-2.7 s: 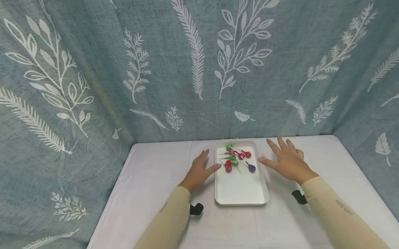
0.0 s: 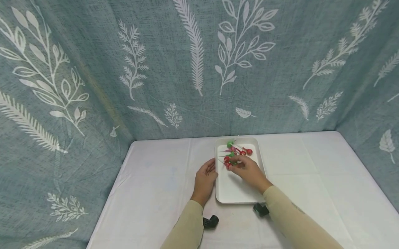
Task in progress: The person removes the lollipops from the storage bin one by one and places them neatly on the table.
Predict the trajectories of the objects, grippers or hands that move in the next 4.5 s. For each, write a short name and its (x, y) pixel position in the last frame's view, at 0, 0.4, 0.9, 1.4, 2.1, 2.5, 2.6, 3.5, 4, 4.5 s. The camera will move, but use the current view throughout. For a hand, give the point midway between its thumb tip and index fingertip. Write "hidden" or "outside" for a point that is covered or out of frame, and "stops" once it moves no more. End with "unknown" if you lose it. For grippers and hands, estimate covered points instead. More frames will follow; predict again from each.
red lollipop: (229, 167) (228, 167) (229, 167) (228, 167) (229, 169) (231, 167) (232, 167) (239, 160) (242, 162) (248, 160)
right hand: (221, 163) (220, 164) (220, 167) (221, 167) (220, 170) (222, 166) (222, 166) (227, 159) (231, 159) (236, 158)

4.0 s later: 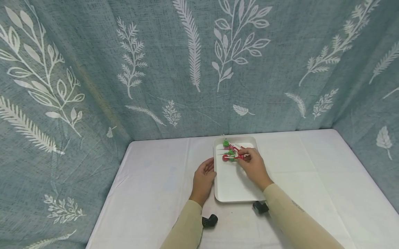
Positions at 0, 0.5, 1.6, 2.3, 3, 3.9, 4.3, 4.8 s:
red lollipop: (241, 157) (246, 155) (264, 141) (271, 139) (273, 138) stops
right hand: (230, 155) (235, 154) (253, 140) (261, 137) (264, 136) stops

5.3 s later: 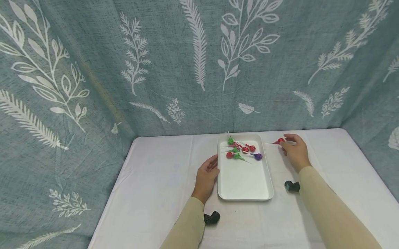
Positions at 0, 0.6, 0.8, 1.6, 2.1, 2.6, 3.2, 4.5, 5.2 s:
right hand: (272, 138) (269, 136) (265, 135) (249, 132) (242, 133) (234, 134) (236, 138) (230, 147) (230, 145)

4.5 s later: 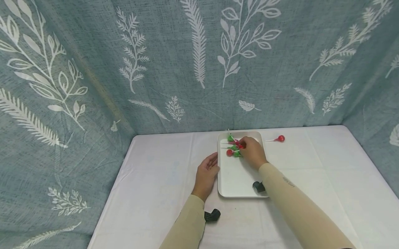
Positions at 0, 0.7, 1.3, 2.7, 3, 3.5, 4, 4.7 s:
red lollipop: (242, 145) (240, 143) (241, 142) (247, 142) (250, 140) (254, 139) (263, 137) (273, 138)
right hand: (230, 146) (230, 143) (229, 139) (236, 139) (239, 138) (243, 137) (251, 134) (261, 136)

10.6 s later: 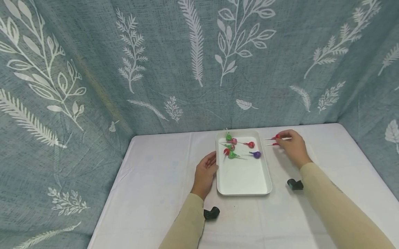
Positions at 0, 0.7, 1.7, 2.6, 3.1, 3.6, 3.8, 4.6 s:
right hand: (267, 136) (257, 134) (242, 131) (229, 138) (225, 142) (222, 145) stops

